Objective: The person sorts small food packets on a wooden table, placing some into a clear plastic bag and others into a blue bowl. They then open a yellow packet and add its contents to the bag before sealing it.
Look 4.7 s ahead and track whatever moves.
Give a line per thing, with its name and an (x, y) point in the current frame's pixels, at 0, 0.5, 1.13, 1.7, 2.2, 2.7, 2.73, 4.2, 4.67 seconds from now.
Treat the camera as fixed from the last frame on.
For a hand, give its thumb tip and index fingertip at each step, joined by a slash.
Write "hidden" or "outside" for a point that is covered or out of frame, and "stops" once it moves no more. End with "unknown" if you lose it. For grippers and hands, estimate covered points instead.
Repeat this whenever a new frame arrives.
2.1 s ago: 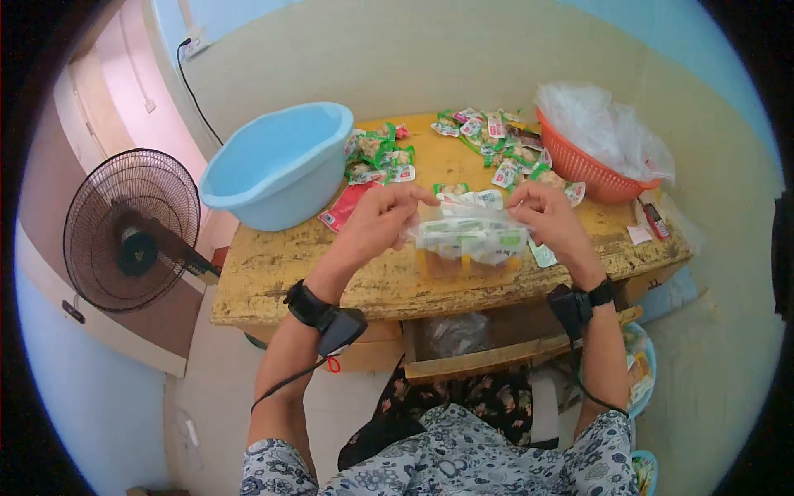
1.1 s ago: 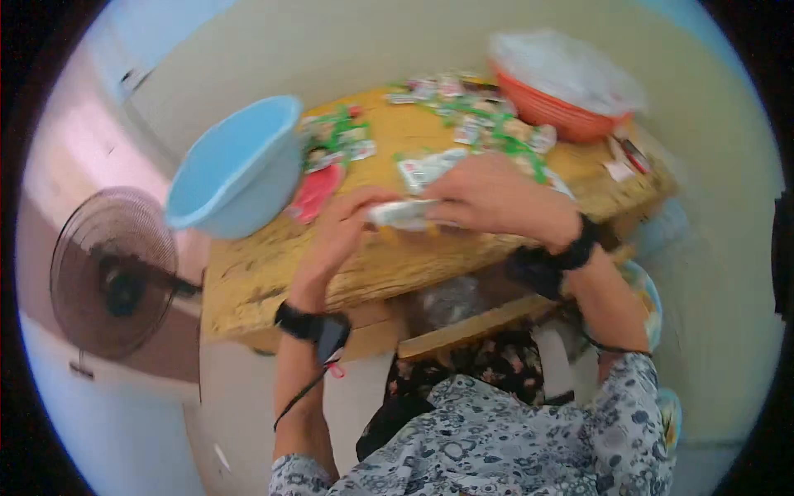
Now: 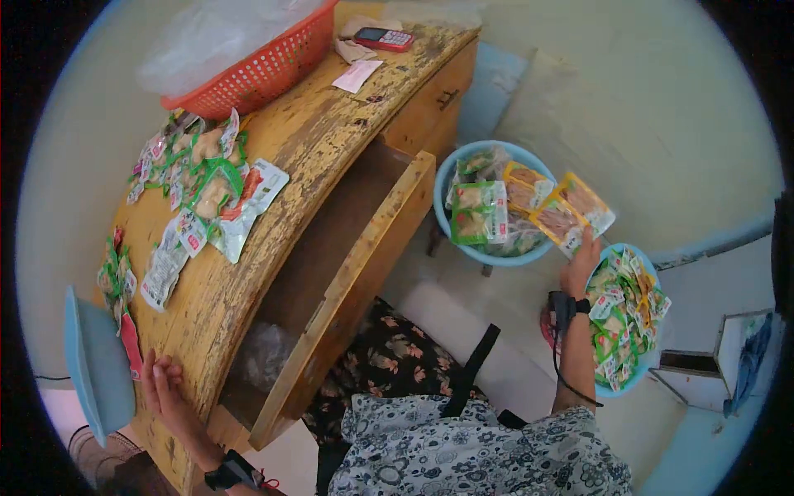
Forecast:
clear bag filled with yellow snack packets: (572, 215) (528, 198) (524, 191) (520, 197) stops
left hand: (155, 367)/(150, 350) (157, 367)/(149, 352) (157, 364)/(151, 350) (166, 365)/(162, 351) (164, 372)/(162, 359) (166, 369)/(160, 352) (165, 369)/(161, 352) (170, 372)/(164, 358) (167, 374)/(163, 362)
right hand: (589, 228)/(581, 224) (548, 201)/(541, 197) (516, 211)/(519, 187) (495, 197)/(495, 178) (233, 331)/(218, 329) (236, 334)/(222, 322) (235, 335)/(221, 323) (197, 481)/(177, 476) (174, 475)/(163, 476)

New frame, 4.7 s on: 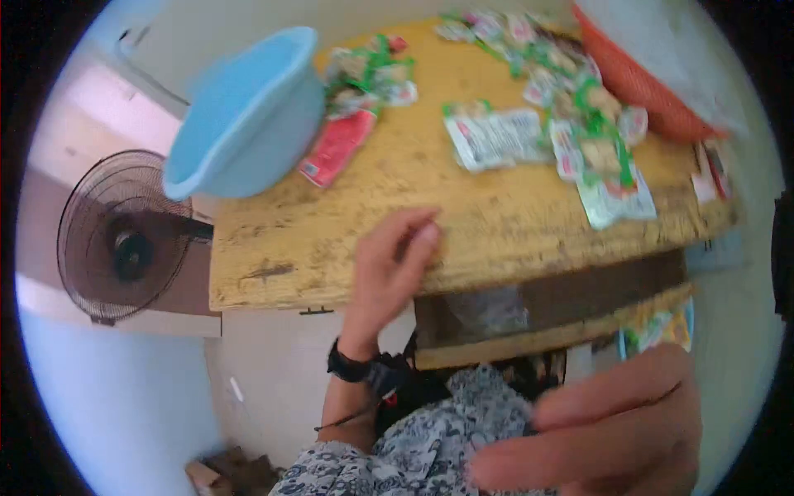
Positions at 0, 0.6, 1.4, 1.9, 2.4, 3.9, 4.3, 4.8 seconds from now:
clear zip bag with red seal line: hidden hidden (694, 39) (704, 55) (526, 173) (392, 229) (405, 217) (399, 213)
left hand: (428, 232)/(429, 215) (439, 238)/(442, 220) (682, 55)/(678, 47) unknown
right hand: (547, 434)/(517, 431) (518, 254)/(507, 244) (506, 309)/(494, 284) (505, 311)/(497, 285) (528, 304)/(523, 283) (480, 215)/(492, 170) (481, 217)/(496, 168) (487, 219)/(498, 177)

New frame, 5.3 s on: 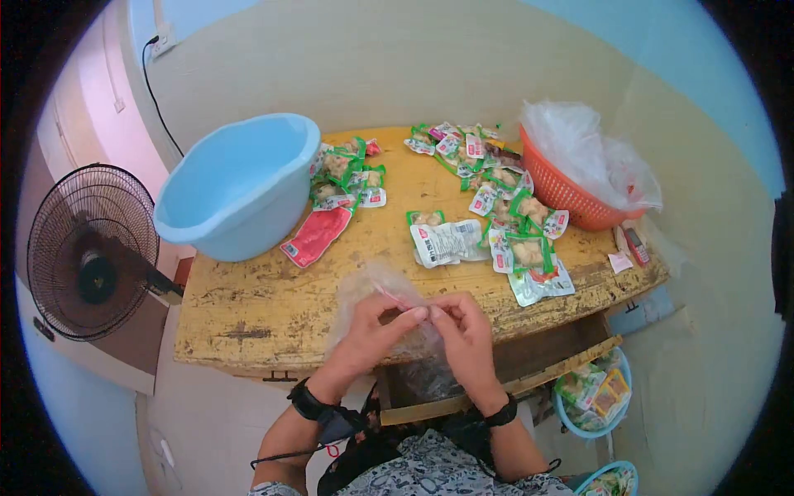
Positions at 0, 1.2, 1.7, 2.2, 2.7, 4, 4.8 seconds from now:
clear zip bag with red seal line: (382, 304) (358, 304) (373, 311) (362, 306) (380, 314) (370, 315) (269, 313)
green-edged snack packet with white top: (537, 215) (537, 212) (538, 238) (435, 332) (467, 296) (412, 319) (283, 314)
left hand: (422, 313)/(418, 314) (384, 323)/(370, 327) (404, 320)/(394, 316) (386, 314)/(390, 299) (421, 327)/(416, 325) (370, 296)/(385, 291) (211, 230)/(225, 233)
right hand: (433, 309)/(433, 307) (548, 224)/(558, 207) (561, 240)/(569, 217) (470, 320)/(469, 315) (502, 297)/(506, 289) (418, 366)/(425, 312) (300, 253)/(238, 243)

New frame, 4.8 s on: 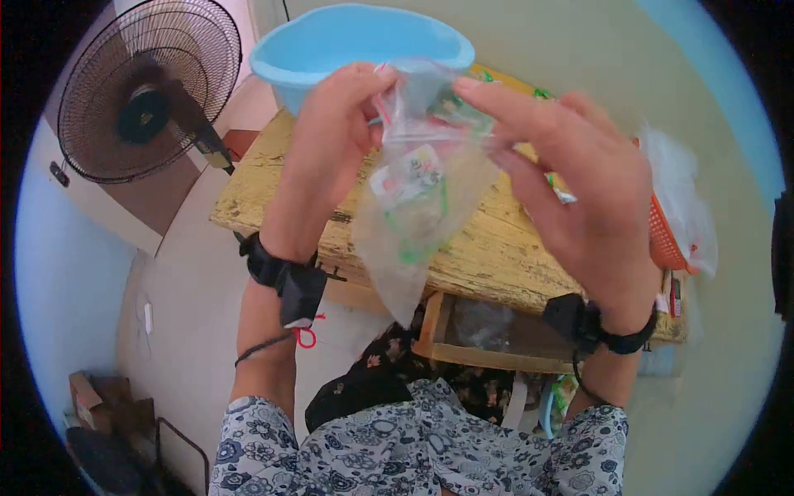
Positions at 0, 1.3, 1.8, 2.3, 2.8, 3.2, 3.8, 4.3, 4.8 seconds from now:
clear zip bag with red seal line: (418, 192) (519, 251) (521, 249) (543, 259) (543, 259) (530, 256) (529, 257) (501, 257) (495, 253)
green-edged snack packet with white top: (412, 201) (473, 213) stops
green-edged snack packet with white top: (607, 255) (607, 255) (608, 255) (618, 347) (567, 330) (606, 312) (577, 287) (503, 277) (465, 262)
left hand: (381, 72)/(392, 84) (465, 261)/(460, 245) (456, 247)/(461, 227) (582, 337)/(581, 317) (560, 326)/(556, 281) (579, 304)/(580, 271) (577, 291)/(578, 284) (570, 310)/(575, 300) (580, 323)/(584, 311)
right hand: (524, 144)/(485, 93) (621, 311)/(627, 298) (598, 281)/(608, 264) (623, 357)/(641, 345) (590, 344)/(597, 322) (619, 330)/(621, 326) (589, 296)/(587, 288) (554, 292)/(542, 282) (523, 288)/(515, 260)

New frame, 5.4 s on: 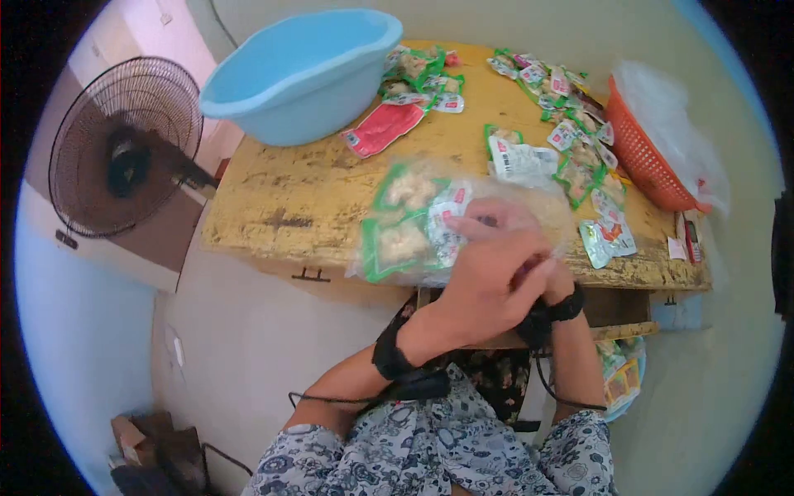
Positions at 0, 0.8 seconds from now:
left hand: (543, 268)/(545, 251) (496, 244)/(493, 245)
right hand: (469, 242)/(457, 223) (573, 197)/(581, 170)

